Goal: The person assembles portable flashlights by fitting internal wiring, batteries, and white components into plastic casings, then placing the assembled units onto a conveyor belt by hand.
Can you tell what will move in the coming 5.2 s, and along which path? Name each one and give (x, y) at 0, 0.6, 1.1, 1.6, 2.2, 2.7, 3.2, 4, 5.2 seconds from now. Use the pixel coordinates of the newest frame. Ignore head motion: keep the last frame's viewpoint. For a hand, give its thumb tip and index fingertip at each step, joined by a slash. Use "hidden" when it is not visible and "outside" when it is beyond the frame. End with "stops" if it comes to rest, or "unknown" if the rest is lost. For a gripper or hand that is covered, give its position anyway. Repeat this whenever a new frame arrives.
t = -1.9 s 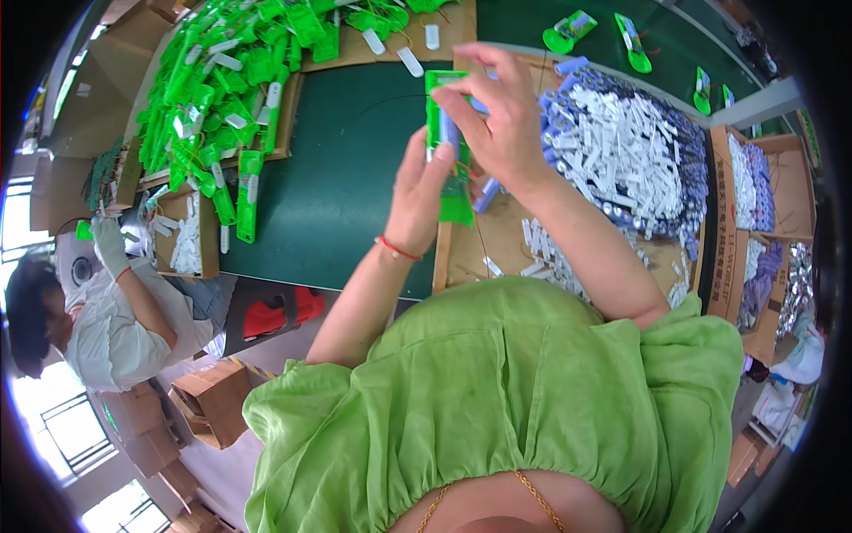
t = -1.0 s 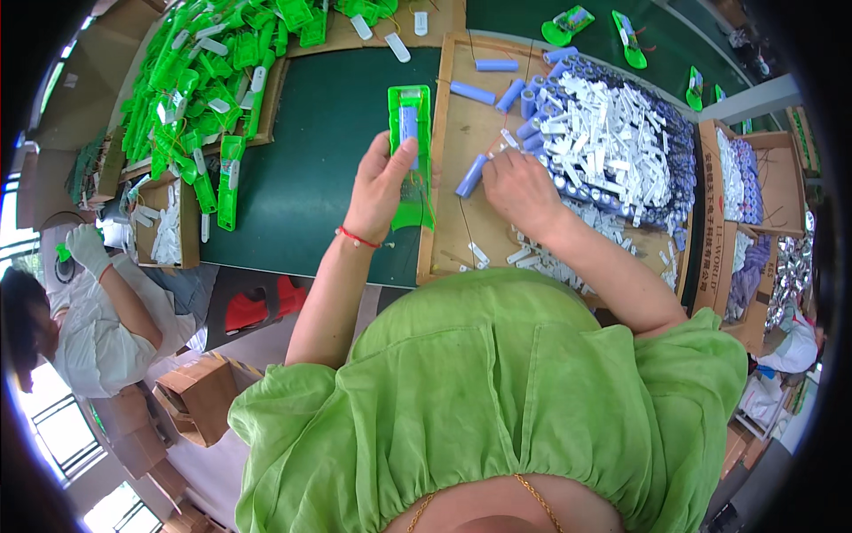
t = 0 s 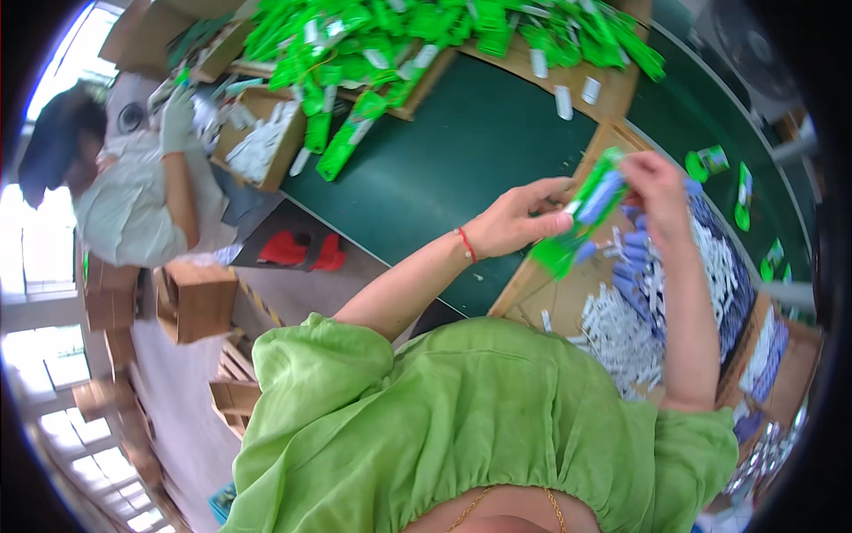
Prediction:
green flashlight casing: (580, 213) (680, 140) (700, 145) stops
green flashlight casing: (349, 137) (347, 125) (501, 56) (486, 117) (567, 168) (574, 176) (596, 198) (572, 158) (610, 180)
lavender battery: (599, 199) (686, 126) (703, 138) stops
left hand: (571, 221)/(573, 194) (349, 125)/(353, 121) (481, 70)/(506, 72) (468, 90)/(500, 106) (549, 168)/(569, 153) (579, 206)/(579, 177) (589, 253)/(585, 215) (554, 168)/(575, 157) (578, 171)/(596, 149)
right hand: (624, 163)/(623, 163) (708, 115)/(712, 117) (534, 232)/(513, 208) (596, 238)/(589, 208) (687, 174)/(686, 167) (669, 171)/(681, 156) (620, 166)/(637, 131) (638, 192)/(630, 190) (592, 222)/(601, 219)

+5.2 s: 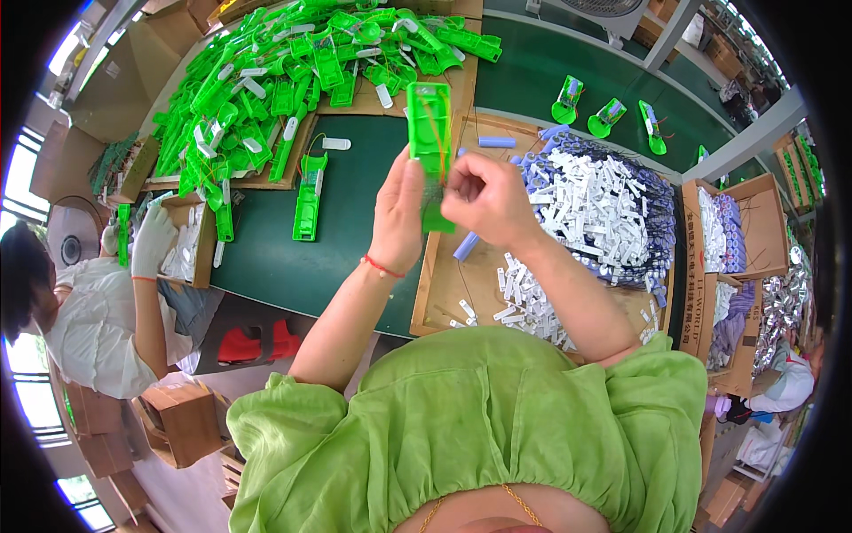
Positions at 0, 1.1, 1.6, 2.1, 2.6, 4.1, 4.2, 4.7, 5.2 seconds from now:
green flashlight casing: (431, 155) (393, 164) (423, 168) (446, 212) (424, 230) (398, 222) (402, 223) (418, 212) (435, 199)
lavender battery: (497, 141) hidden (427, 150) (446, 195) (423, 202) (389, 201) (394, 201) (416, 192) (433, 175)
left hand: (412, 164)/(429, 140) (398, 176)/(402, 165) (430, 187)/(418, 153) (435, 209)/(446, 202) (415, 207)/(434, 219) (389, 204)/(403, 208) (394, 203)/(407, 208) (423, 201)/(424, 192) (439, 185)/(439, 175)
right hand: (450, 200)/(459, 193) (494, 144)/(497, 141) (410, 156)/(433, 133) (428, 170)/(446, 147) (491, 208)/(497, 209) (460, 223)/(469, 210) (456, 222)/(466, 206) (432, 153)/(437, 151) (439, 140)/(446, 144)

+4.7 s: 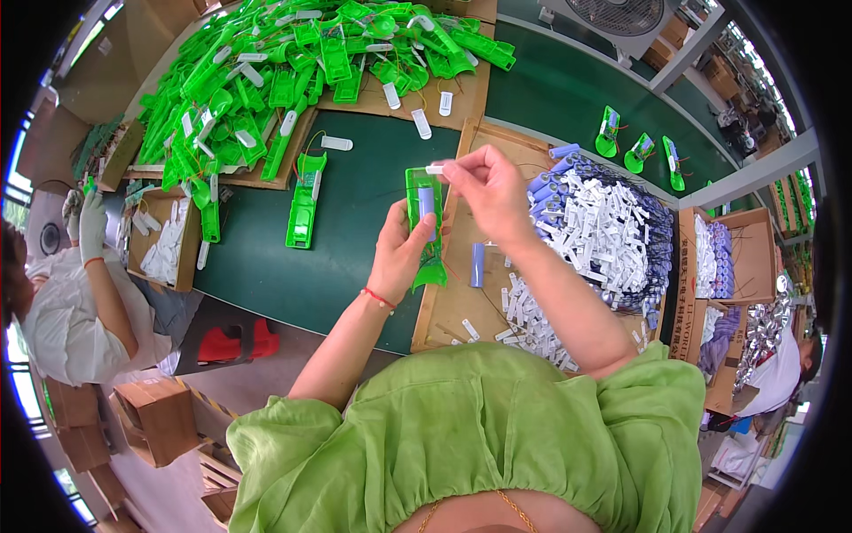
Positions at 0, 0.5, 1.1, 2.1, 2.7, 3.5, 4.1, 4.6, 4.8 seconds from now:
green flashlight casing: (426, 227) (447, 214) (555, 104) (567, 118) stops
green flashlight casing: (305, 200) (305, 200) (305, 200) (399, 129) (389, 132) (447, 191) (458, 243) (437, 187) (419, 184)
lavender battery: (426, 207) (447, 190) (565, 90) (574, 111) stops
left hand: (432, 216)/(431, 204) (452, 200)/(450, 188) (317, 235)/(282, 215) (365, 132)/(415, 132) (378, 129)/(420, 131) (466, 243)/(461, 218) (445, 292)/(441, 268) (457, 214)/(436, 173) (430, 200)/(423, 174)
right hand: (449, 166)/(452, 164) (455, 152)/(461, 156) (574, 71)/(576, 72) (404, 220)/(405, 212) (425, 287)/(412, 264) (499, 169)/(519, 139) (489, 167)/(462, 220) (463, 181)/(466, 190) (436, 226)/(449, 230)

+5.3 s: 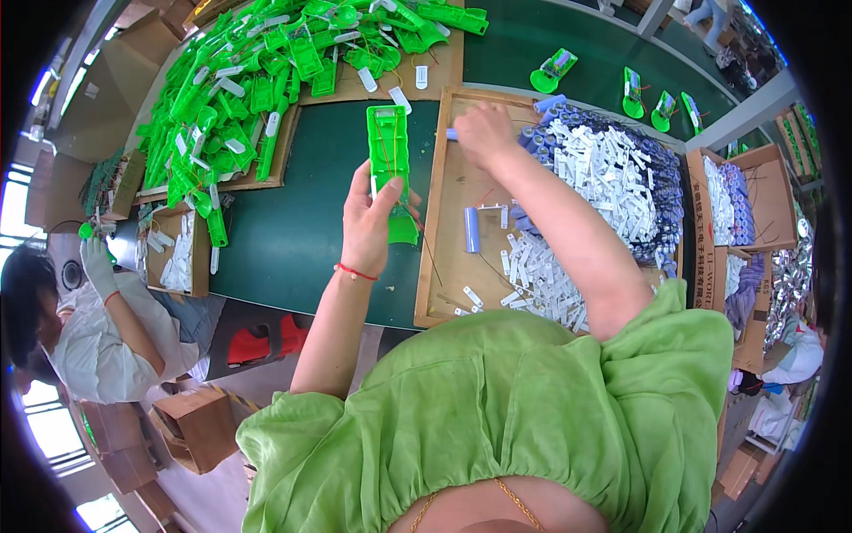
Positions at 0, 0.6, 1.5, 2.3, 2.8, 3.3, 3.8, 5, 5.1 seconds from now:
green flashlight casing: (391, 173) (422, 184) (386, 219) (454, 194) (467, 153) (548, 65) stops
green flashlight casing: (458, 17) (458, 17) (458, 17) (458, 17) (458, 17) (458, 17) outside (436, 186) (437, 183)
lavender battery: (457, 133) (420, 154) (377, 195) (457, 175) (477, 130) (550, 54) stops
small white plastic piece: hidden hidden (487, 199) (454, 144) (464, 90) hidden hidden hidden hidden
left hand: (398, 180)/(395, 162) (428, 199)/(413, 165) (381, 206)/(394, 205) (468, 201)/(457, 181) (471, 130)/(468, 121) (429, 110)/(425, 100) (374, 82)/(367, 72) (460, 233)/(450, 206) (461, 230)/(449, 205)
right hand: (473, 131)/(467, 124) (410, 166)/(430, 149) (503, 206)/(499, 197) (471, 149)/(478, 151) (471, 85)/(478, 88) (490, 7)/outside outside (492, 163)/(493, 145) (493, 163)/(492, 141)

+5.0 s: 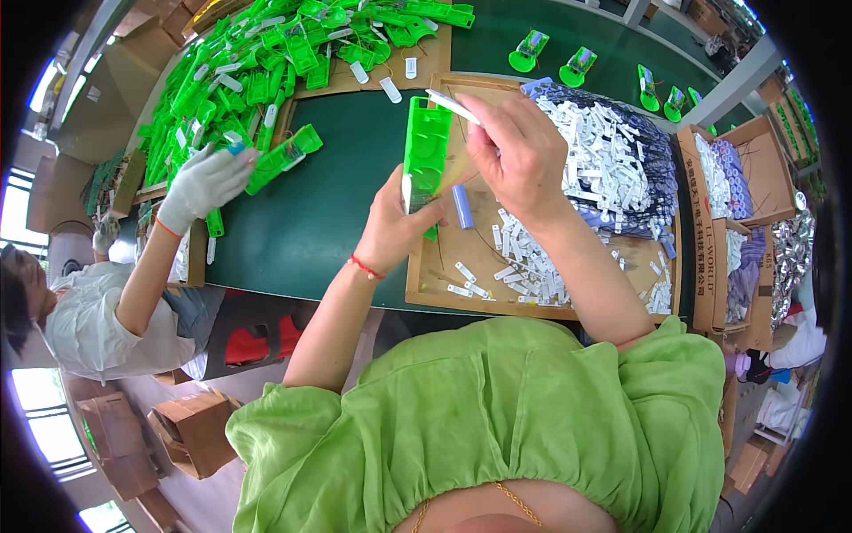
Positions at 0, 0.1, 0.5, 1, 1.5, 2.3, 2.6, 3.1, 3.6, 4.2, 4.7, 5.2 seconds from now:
green flashlight casing: (426, 163) (428, 160) (436, 162) (441, 204) (411, 151) (410, 155) (370, 148) (417, 165) (442, 159) (441, 168) (296, 153) (370, 185)
lavender battery: hidden hidden hidden hidden hidden (488, 148) (471, 147) (444, 144) (459, 136) (446, 145) (290, 126) (362, 162)
lavender battery: (462, 207) (462, 207) (462, 207) (462, 207) (462, 207) (462, 207) (462, 207) (462, 207) (462, 207) (462, 207) (464, 255) (446, 234)
left hand: (450, 204)/(439, 179) (451, 201)/(438, 178) (458, 206)/(444, 186) (449, 257)/(438, 236) (417, 165)/(408, 139) (412, 164)/(412, 143) (380, 153)/(382, 150) (428, 174)/(420, 148) (455, 167)/(446, 136) (442, 157)/(454, 163) (292, 138)/(309, 143) (358, 172)/(383, 175)
right hand: (475, 127)/(474, 107) (477, 129)/(474, 104) (461, 123)/(460, 98) (423, 121)/(438, 169) (415, 144)/(430, 153) (419, 185)/(431, 186) (471, 175)/(466, 164) (446, 151)/(454, 115) (459, 139)/(469, 111) (445, 121)/(463, 100) (455, 263)/(457, 253) (491, 214)/(493, 215)

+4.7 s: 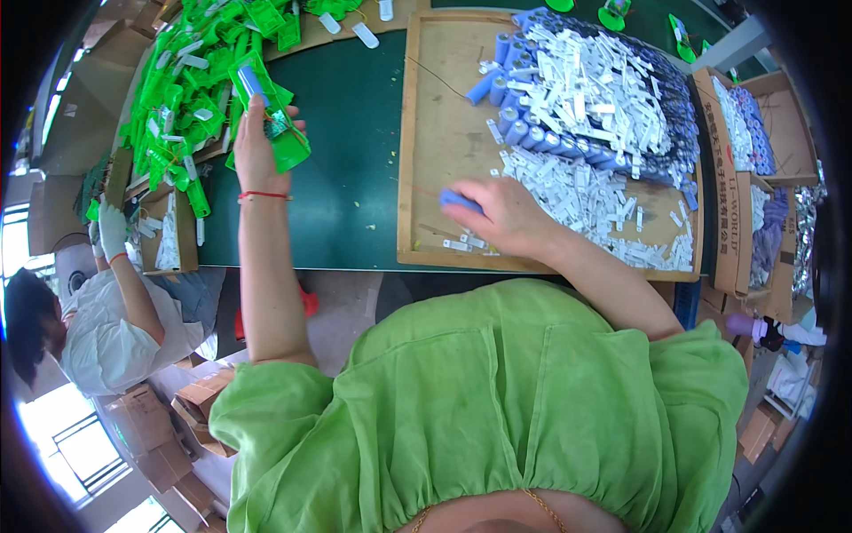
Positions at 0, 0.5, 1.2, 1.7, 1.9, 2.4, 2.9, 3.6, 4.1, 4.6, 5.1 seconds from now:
green flashlight casing: (266, 113) (350, 135) (389, 140) (409, 136) (423, 118) (525, 6) outside stops
green flashlight casing: (259, 123) (259, 123) (259, 123) (259, 123) (259, 123) (256, 124) (283, 56) (275, 103) (290, 91) (367, 88) (400, 79)
lavender battery: (253, 87) (336, 111) (384, 121) (408, 115) (422, 88) outside outside stops
lavender battery: (461, 204) (438, 181) stops
small white plastic piece: hidden hidden (441, 98) (400, 72) (419, 54) hidden hidden hidden hidden hidden hidden
left hand: (258, 99)/(280, 101) (333, 123)/(363, 122) (382, 132)/(390, 130) (410, 133)/(410, 121) (422, 111)/(421, 99) (260, 116)/(267, 119) (291, 68)/(301, 55) (274, 102)/(313, 90) (322, 87)/(336, 90) (360, 92)/(402, 98) (414, 97)/(421, 102)
right hand: (452, 214)/(455, 202) (492, 156)/(494, 158) (450, 112)/(458, 108) (415, 72)/(423, 55) (423, 51)/(431, 56) outside (360, 68)/(344, 48) (449, 77)/(452, 72) (341, 269)/(304, 267) outside (432, 32)/(455, 11)

